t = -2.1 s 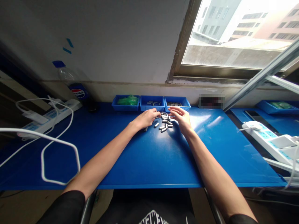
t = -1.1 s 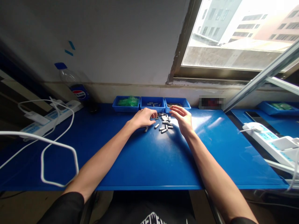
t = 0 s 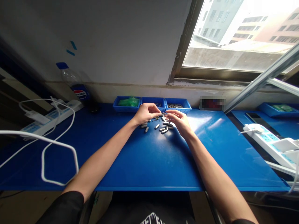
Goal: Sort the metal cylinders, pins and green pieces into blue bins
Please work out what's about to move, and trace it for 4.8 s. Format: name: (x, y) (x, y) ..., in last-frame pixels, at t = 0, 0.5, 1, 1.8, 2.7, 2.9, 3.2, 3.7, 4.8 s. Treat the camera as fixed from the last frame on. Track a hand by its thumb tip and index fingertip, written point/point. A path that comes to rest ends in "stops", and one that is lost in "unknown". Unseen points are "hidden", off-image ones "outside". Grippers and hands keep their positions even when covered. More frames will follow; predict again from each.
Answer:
small metal pin: (163, 114) (171, 110) hidden hidden hidden hidden hidden hidden hidden
small metal pin: hidden hidden hidden hidden hidden (155, 112) (161, 114) (168, 113) hidden
left hand: (163, 115)/(160, 114) (156, 120)/(157, 119) (154, 119)/(158, 119) (163, 117)/(164, 110) (152, 117)/(156, 115) (155, 113)/(157, 112) (162, 114)/(160, 109) (158, 119)/(159, 115) (150, 123)/(155, 124)
right hand: (168, 114)/(166, 112) (172, 110)/(171, 108) (173, 111)/(172, 108) (164, 117)/(163, 115) (173, 111)/(173, 108) (171, 112)/(172, 109) (167, 114)/(166, 110) (169, 113)/(169, 111) (170, 112)/(170, 109)

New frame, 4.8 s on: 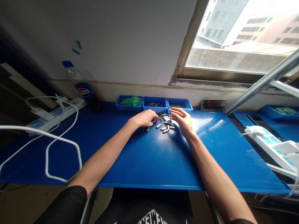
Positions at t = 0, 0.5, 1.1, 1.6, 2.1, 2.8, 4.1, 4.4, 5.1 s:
left hand: (151, 122)/(157, 124) (162, 115)/(164, 117) (166, 116)/(164, 116) (159, 120)/(164, 122) (157, 119)/(160, 121) (161, 114)/(165, 110) (160, 116)/(163, 114) (162, 117)/(164, 115) (157, 117)/(160, 116)
right hand: (172, 112)/(171, 109) (172, 112)/(172, 109) (168, 115)/(168, 114) (174, 111)/(176, 105) (173, 112)/(173, 108) (167, 115)/(165, 113) (167, 114)/(167, 113) (165, 117)/(164, 116) (173, 111)/(176, 105)

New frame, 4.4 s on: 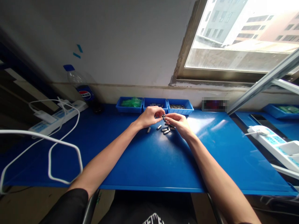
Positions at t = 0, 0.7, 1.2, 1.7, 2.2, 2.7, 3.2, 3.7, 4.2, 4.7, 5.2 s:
small metal pin: hidden hidden hidden (161, 112) (164, 115) (172, 109) hidden hidden hidden hidden hidden
small metal pin: hidden hidden hidden hidden hidden hidden hidden hidden hidden (157, 115) (165, 115)
left hand: (162, 118)/(164, 116) (157, 118)/(161, 117) (156, 119)/(162, 118) (161, 113)/(165, 108) (162, 115)/(163, 114) (158, 121)/(160, 122) (165, 117)/(163, 116) (168, 116)/(163, 119) (153, 121)/(156, 120) (153, 120)/(156, 118) (163, 116)/(165, 112)
right hand: (165, 118)/(165, 117) (174, 112)/(176, 106) (172, 113)/(173, 107) (170, 114)/(170, 110) (167, 116)/(166, 115) (172, 113)/(172, 110) (169, 115)/(168, 112) (167, 117)/(166, 115) (172, 113)/(173, 107) (172, 113)/(172, 109) (168, 115)/(167, 112)

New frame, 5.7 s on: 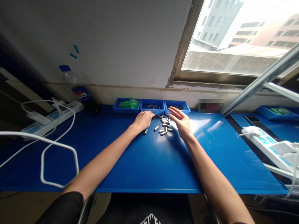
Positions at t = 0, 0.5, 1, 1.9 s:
small metal pin: hidden (156, 117) (162, 116) hidden
left hand: (151, 118)/(156, 117) (153, 119)/(158, 119) (162, 117)/(162, 114) (153, 120)/(156, 121)
right hand: (169, 115)/(170, 107) (168, 114)/(168, 112) (166, 116)/(165, 114) (172, 113)/(173, 106)

